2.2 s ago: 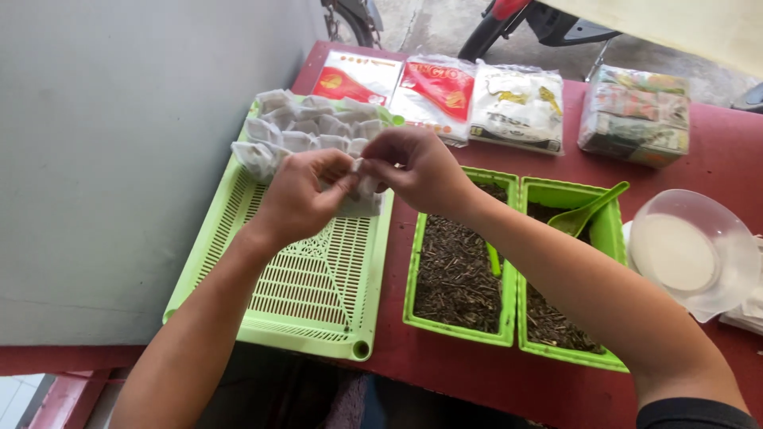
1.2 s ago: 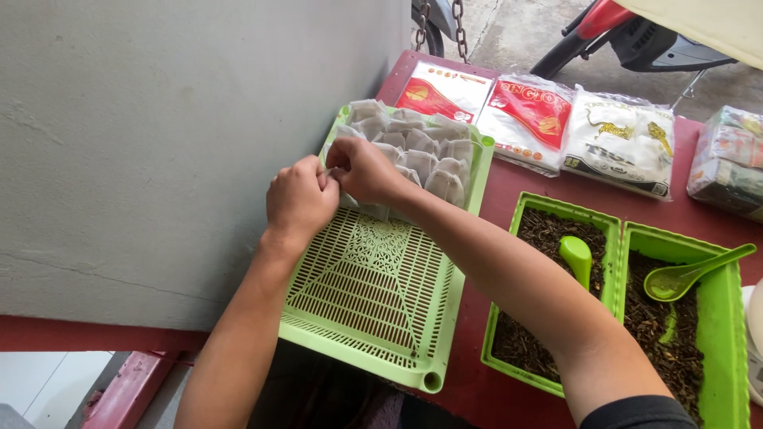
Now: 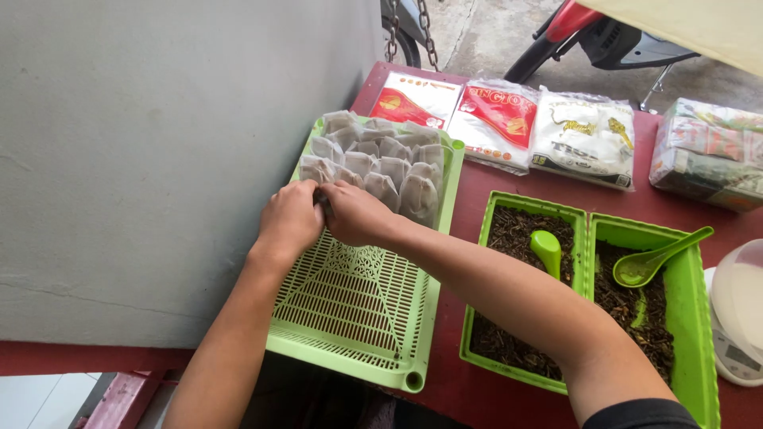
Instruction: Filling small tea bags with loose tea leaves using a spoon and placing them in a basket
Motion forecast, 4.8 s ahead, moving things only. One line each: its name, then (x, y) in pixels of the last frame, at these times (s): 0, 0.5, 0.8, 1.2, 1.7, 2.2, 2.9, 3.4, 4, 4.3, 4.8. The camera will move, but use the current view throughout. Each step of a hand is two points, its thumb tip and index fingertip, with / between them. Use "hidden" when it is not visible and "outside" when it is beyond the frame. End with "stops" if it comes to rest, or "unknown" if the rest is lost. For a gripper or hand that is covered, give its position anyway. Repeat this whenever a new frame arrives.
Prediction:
white drawstring tea bag: hidden hidden hidden hidden outside outside outside (672, 280) (667, 283) (660, 287) (654, 293)
left hand: (315, 202)/(319, 196) (448, 207)/(457, 179) (676, 276)/(707, 256) outside outside outside outside (644, 278)/(631, 280) (651, 300)/(646, 276) (629, 290)/(617, 298) (631, 290)/(619, 285)
right hand: (324, 212)/(318, 199) (446, 237)/(446, 210) (671, 311)/(683, 290) outside outside outside outside (683, 254)/(690, 259) (686, 276)/(697, 283) (683, 300)/(691, 288) (669, 287)/(687, 307)

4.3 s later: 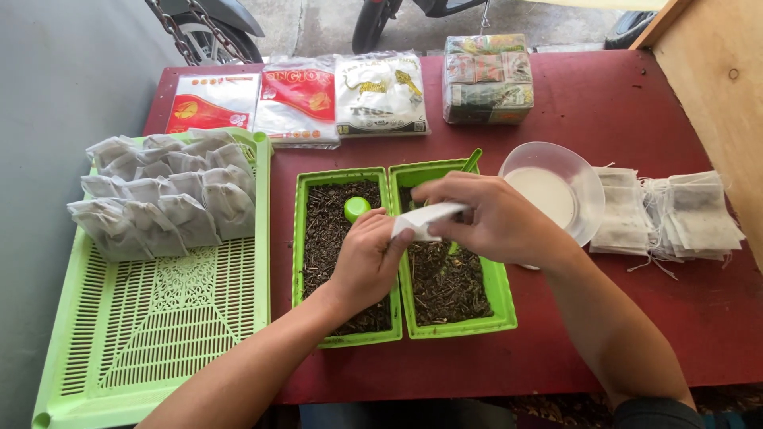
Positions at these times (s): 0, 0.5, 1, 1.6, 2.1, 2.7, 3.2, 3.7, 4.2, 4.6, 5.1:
white drawstring tea bag: (423, 222) (420, 229) (421, 229) (405, 223) (400, 227) (393, 219) (393, 233) (390, 232) (388, 240) stops
left hand: (410, 231)/(414, 239) (404, 232)/(400, 230) (393, 222)/(406, 205) (397, 224)/(390, 242) (400, 233)/(393, 250) (396, 225)/(387, 235) (411, 249)/(393, 208) (408, 246)/(388, 207) (413, 251)/(396, 225) (414, 247)/(396, 218) (407, 246)/(394, 217)
right hand: (424, 230)/(427, 218) (422, 221)/(443, 232) (427, 215)/(432, 212) (404, 238)/(430, 232) (415, 218)/(420, 215) (417, 232)/(413, 231) (408, 262)/(405, 245) (406, 253)/(397, 231) (398, 256)/(396, 242) (400, 252)/(398, 240) (397, 242)/(399, 246)

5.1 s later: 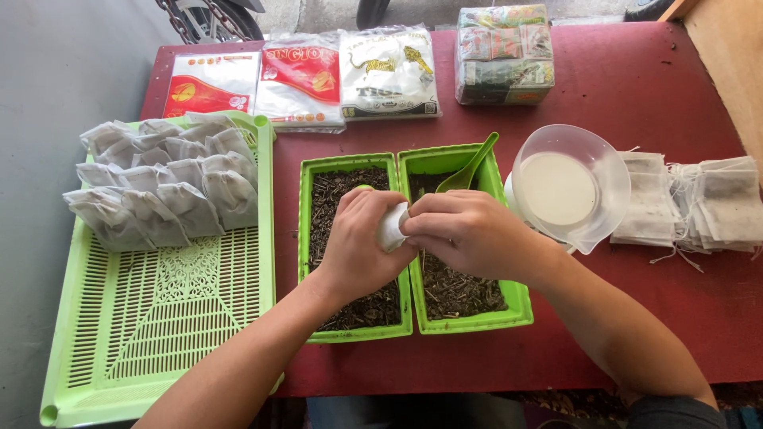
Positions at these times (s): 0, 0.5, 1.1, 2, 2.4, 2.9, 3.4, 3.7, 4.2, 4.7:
white drawstring tea bag: (393, 228) (388, 225) (349, 196) (346, 192) (346, 194) (343, 191) (343, 188) (340, 189) (335, 183) (344, 195)
green plastic spoon: (364, 188) (364, 188) (364, 188) (369, 231) (363, 237) (365, 221) (377, 209) (378, 212) (364, 217) (368, 194)
left hand: (417, 237)/(403, 207) (407, 220)/(401, 215) (370, 184)/(364, 191) (363, 179)/(355, 186) (364, 181)/(358, 187) (360, 180)/(354, 186) (362, 178)/(356, 185) (359, 178)/(353, 184) (350, 172)/(347, 180) (362, 184)/(358, 191)
right hand: (407, 234)/(409, 238) (411, 219)/(398, 205) (405, 228)/(401, 220) (377, 251)/(395, 239) (376, 248)/(394, 247) (398, 221)/(395, 212) (402, 219)/(387, 202) (419, 213)/(401, 203) (379, 221)/(366, 211) (393, 189)/(382, 185)

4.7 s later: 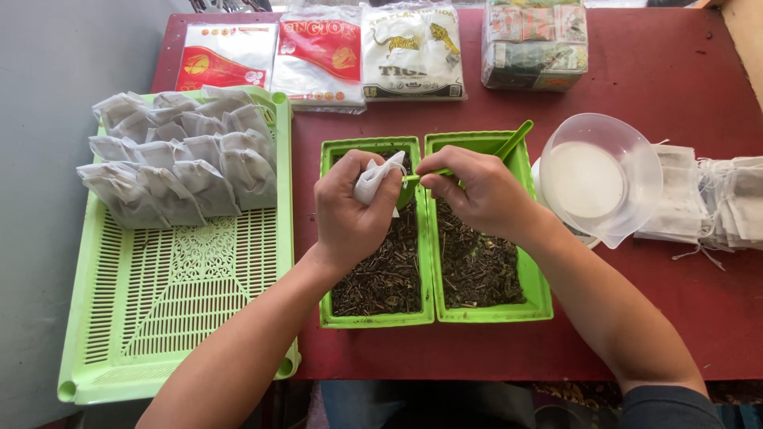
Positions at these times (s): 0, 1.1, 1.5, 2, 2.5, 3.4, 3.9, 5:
white drawstring tea bag: (374, 180) (366, 171) (394, 184) (380, 177) (378, 178) (362, 165) stops
green plastic spoon: (412, 180) (407, 153) (410, 165) (411, 155) (411, 170) (396, 151) (399, 187) (397, 157)
left hand: (394, 169)/(389, 176) (384, 159)/(379, 167) (416, 205)/(393, 163) (396, 184)/(387, 162) (398, 177)/(390, 166) (382, 158)/(374, 149) (382, 156)/(376, 149) (380, 163)/(376, 150)
right hand: (424, 175)/(412, 171) (425, 173)/(414, 155) (422, 179)/(408, 165) (426, 174)/(419, 158) (422, 173)/(416, 171) (406, 169)/(407, 162) (416, 187)/(409, 182) (405, 159)/(410, 158)

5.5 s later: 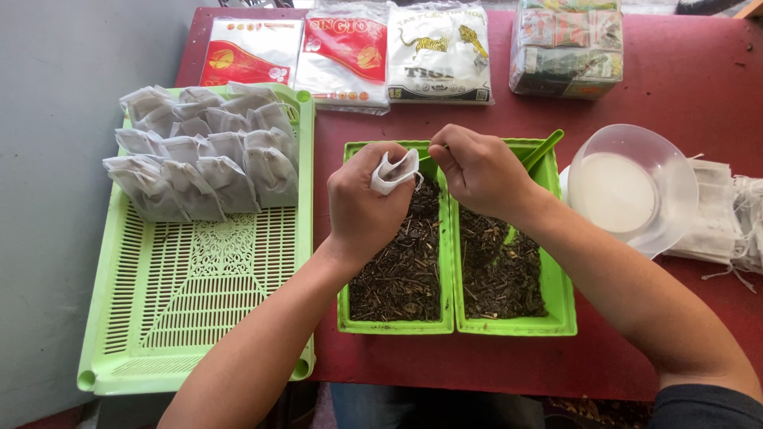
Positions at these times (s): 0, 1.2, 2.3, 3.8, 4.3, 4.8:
white drawstring tea bag: (393, 173) (395, 171) (381, 168) (409, 181) (432, 206) (435, 210)
green plastic spoon: (428, 167) (434, 167) (439, 165) (491, 158) (495, 157) (477, 178)
left hand: (407, 167)/(407, 159) (408, 168)/(408, 158) (397, 157)/(391, 151) (421, 186)/(419, 165) (445, 228)/(446, 167) (447, 233)/(454, 173)
right hand: (429, 149)/(433, 153) (434, 129)/(440, 155) (451, 120)/(444, 142) (524, 96)/(506, 127) (538, 107)/(515, 137) (500, 132)/(485, 163)

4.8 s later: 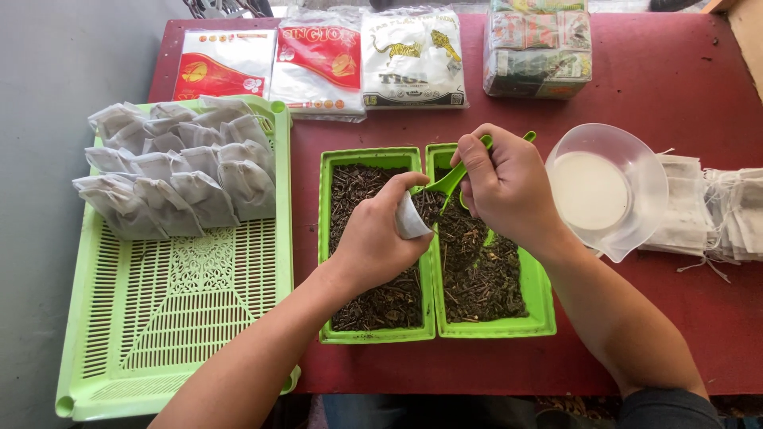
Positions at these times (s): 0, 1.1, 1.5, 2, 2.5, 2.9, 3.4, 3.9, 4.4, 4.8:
white drawstring tea bag: (410, 217) (391, 202) (386, 202) (394, 211) (390, 207) stops
green plastic spoon: (447, 185) (419, 189) (422, 180) (418, 188) (425, 182) (400, 204) (393, 204) (389, 208) (396, 204) (401, 198)
left hand: (423, 239)/(427, 180) (431, 216)/(410, 158) (427, 210)/(411, 169) (414, 231)/(402, 192) (420, 220)/(414, 203) (419, 220)/(412, 207) (415, 213)/(414, 206) (409, 214)/(413, 204) stops
right hand: (467, 139)/(454, 169) (443, 231)/(433, 196) (464, 225)/(443, 189) (460, 228)/(441, 202) (471, 223)/(450, 191) (434, 230)/(419, 212) (416, 233)/(405, 216) (402, 241)/(396, 224) (416, 232)/(408, 217) (423, 225)/(412, 206)

